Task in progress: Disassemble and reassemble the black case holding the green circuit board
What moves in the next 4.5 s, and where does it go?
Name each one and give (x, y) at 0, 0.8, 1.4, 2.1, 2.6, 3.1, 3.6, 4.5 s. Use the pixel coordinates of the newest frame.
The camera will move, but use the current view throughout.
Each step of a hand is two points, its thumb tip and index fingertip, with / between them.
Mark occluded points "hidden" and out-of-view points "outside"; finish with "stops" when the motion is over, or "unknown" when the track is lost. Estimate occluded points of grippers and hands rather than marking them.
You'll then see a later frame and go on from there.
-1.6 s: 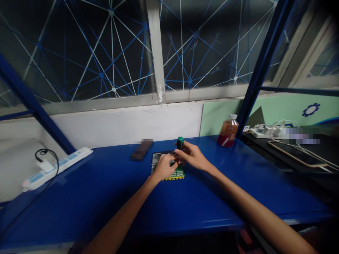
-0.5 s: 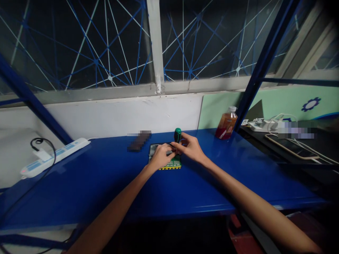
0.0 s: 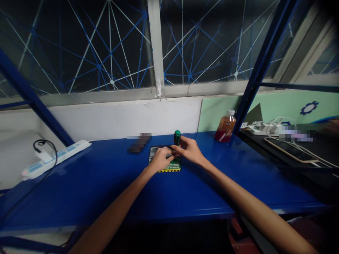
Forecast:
green and black screwdriver: (177, 142) (177, 141) (177, 141) (177, 141) (178, 142) (179, 141) (183, 136) (185, 135)

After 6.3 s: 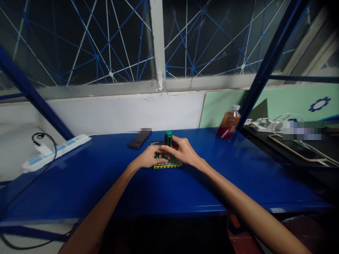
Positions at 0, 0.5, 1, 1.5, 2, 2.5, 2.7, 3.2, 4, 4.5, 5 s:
green and black screwdriver: (168, 143) (168, 143) (169, 143) (169, 142) (169, 142) (169, 142) (168, 143) (168, 142) (170, 142) (172, 143) (177, 137)
right hand: (164, 147)/(168, 148) (164, 151)/(167, 150) (165, 151)/(165, 149) (165, 149)/(164, 150) (165, 148)/(163, 148) (164, 150)/(164, 149) (164, 151)/(164, 149) (164, 150)/(164, 150) (165, 149)/(164, 148) (165, 148)/(165, 149) (169, 141)/(170, 143)

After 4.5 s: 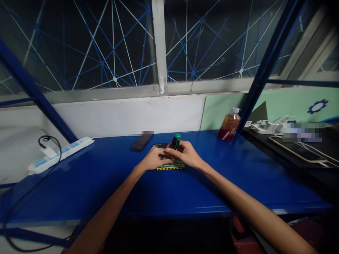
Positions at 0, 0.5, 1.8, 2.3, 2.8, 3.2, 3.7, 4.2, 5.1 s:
green and black screwdriver: (175, 145) (180, 139) (179, 133) (161, 137) (160, 139) stops
left hand: (172, 160)/(171, 161) (172, 161)/(173, 158) (169, 152)/(170, 149) (160, 152)/(163, 153) stops
right hand: (168, 149)/(168, 151) (172, 143)/(172, 144) (172, 134)/(175, 142) (155, 139)/(160, 146) (154, 141)/(161, 146) (153, 141)/(162, 143) (155, 142)/(158, 142) stops

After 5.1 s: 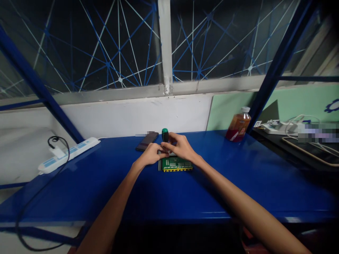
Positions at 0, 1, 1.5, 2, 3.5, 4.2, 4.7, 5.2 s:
green and black screwdriver: (165, 140) (168, 140) (165, 139) (168, 140) (170, 139) (170, 138) (168, 138) (172, 135)

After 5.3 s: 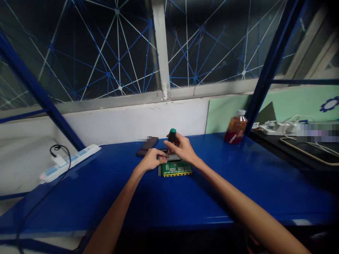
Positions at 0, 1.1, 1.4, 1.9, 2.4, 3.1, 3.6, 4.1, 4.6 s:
green and black screwdriver: (171, 139) (215, 138) (204, 150) (195, 153) (195, 153) hidden hidden hidden hidden
green circuit board with yellow ports: (176, 168) (176, 168) (176, 168) (176, 168) (176, 168) (177, 169) (177, 168) (176, 165) (175, 143)
left hand: (166, 161)/(168, 160) (185, 152)/(186, 153) (166, 161)/(169, 160) (171, 176)/(169, 162) (168, 176)/(163, 162) (168, 179)/(164, 164) (168, 178)/(164, 166) (167, 175)/(163, 161) (167, 151)/(163, 138)
right hand: (166, 141)/(168, 141) (201, 139)/(207, 142) (196, 150)/(198, 147) (192, 146)/(197, 140) (185, 170)/(189, 159) (189, 178)/(188, 162) (190, 179)/(186, 162) (188, 173)/(187, 157) (188, 148)/(187, 137)

